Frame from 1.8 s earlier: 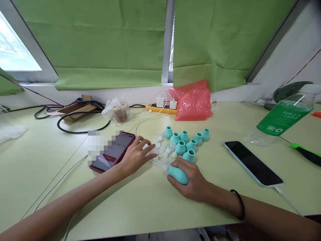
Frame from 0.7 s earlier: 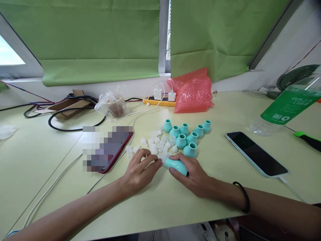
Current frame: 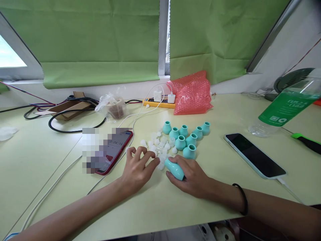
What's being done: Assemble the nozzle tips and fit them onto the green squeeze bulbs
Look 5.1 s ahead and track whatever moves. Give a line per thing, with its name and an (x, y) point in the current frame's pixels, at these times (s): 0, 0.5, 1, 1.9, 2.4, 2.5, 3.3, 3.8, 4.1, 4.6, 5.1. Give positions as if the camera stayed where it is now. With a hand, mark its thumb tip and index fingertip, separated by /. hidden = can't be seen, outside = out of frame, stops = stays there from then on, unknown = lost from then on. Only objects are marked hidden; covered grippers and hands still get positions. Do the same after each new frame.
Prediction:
green squeeze bulb: (175, 169) (176, 169) (183, 164) (178, 186) (183, 186) (181, 186) (163, 179) (197, 120) (191, 121) (190, 127) (190, 127)
clear plastic nozzle connector: (162, 161) (161, 162) (164, 157) (160, 189) (166, 209) (162, 185) (151, 155) hidden hidden hidden hidden
left hand: (154, 160)/(158, 161) (156, 163)/(156, 167) (150, 153)/(150, 156) (169, 194)/(159, 193) (171, 210)/(163, 210) (169, 187)/(159, 185) (147, 161)/(152, 151) (159, 171)/(157, 146) (163, 163)/(160, 142) (163, 166)/(163, 141) (154, 158)/(162, 145)
right hand: (169, 172)/(169, 161) (170, 170)/(169, 163) (175, 166)/(177, 161) (170, 198)/(168, 184) (182, 206)/(175, 194) (181, 208)/(173, 191) (158, 188)/(152, 177) (189, 123)/(189, 118) (190, 119)/(191, 117) (191, 121)/(192, 113) (167, 165)/(165, 151)

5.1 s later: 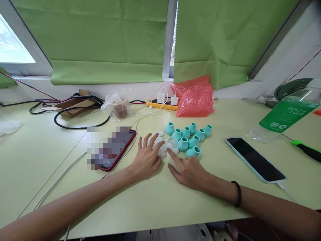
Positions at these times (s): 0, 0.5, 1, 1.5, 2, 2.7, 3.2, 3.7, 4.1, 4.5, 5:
left hand: (158, 157)/(166, 144) (162, 155)/(162, 149) (155, 154)/(162, 150) (165, 151)/(165, 150) (169, 164)/(172, 162) (167, 163)/(173, 160) (165, 167)/(172, 159) (165, 167)/(172, 163) (163, 166)/(172, 158) (168, 166)/(170, 159) (169, 168)/(169, 161)
right hand: (170, 164)/(169, 150) (172, 165)/(171, 150) (172, 169)/(175, 168) (171, 176)/(167, 170) (173, 170)/(174, 168) (172, 169)/(170, 159) (172, 169)/(170, 160) (171, 171)/(169, 161) (171, 167)/(169, 158) (172, 170)/(169, 158) (173, 171)/(170, 160)

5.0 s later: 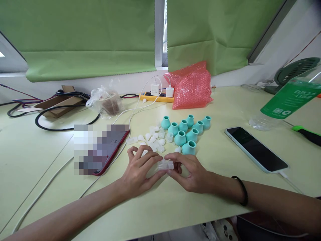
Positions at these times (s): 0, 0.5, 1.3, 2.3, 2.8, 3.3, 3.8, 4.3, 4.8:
green squeeze bulb: (181, 139) (181, 139) (181, 139) (181, 139) (181, 139) (181, 139) (179, 136) (187, 174) (183, 175)
clear plastic nozzle connector: (166, 165) (165, 165) (163, 166) (161, 166) (162, 167) (162, 173) (161, 162) (161, 170) (167, 178)
left hand: (164, 169)/(164, 161) (164, 169)/(165, 160) (162, 175)/(167, 161) (163, 171)/(163, 164) (162, 172)/(165, 162) (165, 178)/(169, 172) (160, 168)/(163, 156) (159, 177)/(163, 166) (166, 185)/(170, 174)
right hand: (169, 172)/(164, 161) (168, 172)/(168, 163) (171, 169)/(168, 171) (186, 157)/(188, 148) (185, 149)/(190, 144) (181, 145)/(183, 134) (182, 143)/(182, 137) (175, 174)/(176, 171) (176, 177)/(175, 170)

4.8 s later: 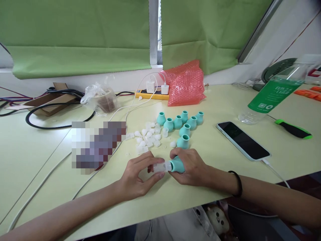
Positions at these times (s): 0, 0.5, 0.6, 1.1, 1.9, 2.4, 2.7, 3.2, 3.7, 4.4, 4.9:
green squeeze bulb: (178, 165) (178, 166) (178, 165) (176, 164) (176, 165) (174, 167) (175, 166) (177, 162) (180, 157) (178, 163) (177, 168)
clear plastic nozzle connector: (162, 167) (162, 166) (162, 166) (162, 167) (164, 168) (158, 171) (159, 168) (162, 162) (163, 155) (161, 162) (161, 166)
white pointed nozzle tip: hidden hidden hidden hidden hidden hidden hidden (143, 143) (148, 145) (150, 161) (152, 165)
left hand: (162, 173)/(165, 163) (161, 171)/(167, 163) (161, 171)/(166, 164) (160, 172)/(165, 164) (158, 173)/(165, 165) (152, 171)/(158, 153) (144, 139)/(149, 135) (147, 146)/(145, 143) (148, 150)/(150, 144) (154, 170)/(156, 160) (156, 173)/(156, 169)
right hand: (171, 166)/(170, 160) (174, 165)/(170, 162) (174, 163)/(170, 162) (171, 169)/(168, 164) (169, 172)/(167, 167) (165, 178)/(164, 168) (164, 176)/(165, 166) (167, 171)/(168, 161) (169, 163)/(169, 154) (167, 169)/(167, 160) (167, 172)/(166, 165)

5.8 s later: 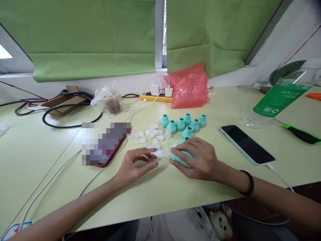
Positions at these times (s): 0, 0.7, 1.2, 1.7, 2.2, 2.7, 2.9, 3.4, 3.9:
green squeeze bulb: (183, 157) (191, 103) (188, 111) stops
clear plastic nozzle connector: (167, 153) (191, 95) (190, 105) stops
white pointed nozzle tip: (159, 153) (190, 88) (191, 100) stops
clear plastic nozzle connector: (133, 137) (133, 137) (133, 137) (133, 137) (133, 137) (134, 140) (133, 138) (152, 152) (160, 163)
left hand: (157, 164)/(158, 153) (153, 157)/(158, 159) (152, 158)/(157, 159) (148, 155)/(155, 156) (142, 151)/(147, 150) (135, 140)/(139, 137) (135, 139)/(138, 130) (151, 155)/(153, 150) (155, 164)/(158, 159)
right hand: (175, 162)/(172, 153) (188, 98)/(191, 94) (188, 108)/(190, 104) (186, 108)/(183, 104) (167, 154)/(166, 155) (165, 160)/(163, 165) (164, 160)/(161, 165) (163, 159)/(160, 157) (161, 158)/(158, 158)

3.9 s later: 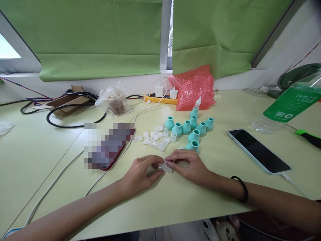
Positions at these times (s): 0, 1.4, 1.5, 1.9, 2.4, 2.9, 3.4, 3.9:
left hand: (161, 170)/(165, 164) (162, 170)/(164, 163) (162, 170)/(164, 163) (162, 170)/(164, 163) (162, 170)/(164, 166) (163, 170)/(165, 165) (161, 171)/(164, 168) (161, 178)/(169, 177)
right hand: (168, 163)/(164, 163) (168, 166)/(164, 167) (168, 166)/(164, 166) (167, 167)/(163, 164) (169, 167)/(164, 166) (169, 166)/(164, 166) (167, 174)/(164, 157) (165, 178)/(163, 170)

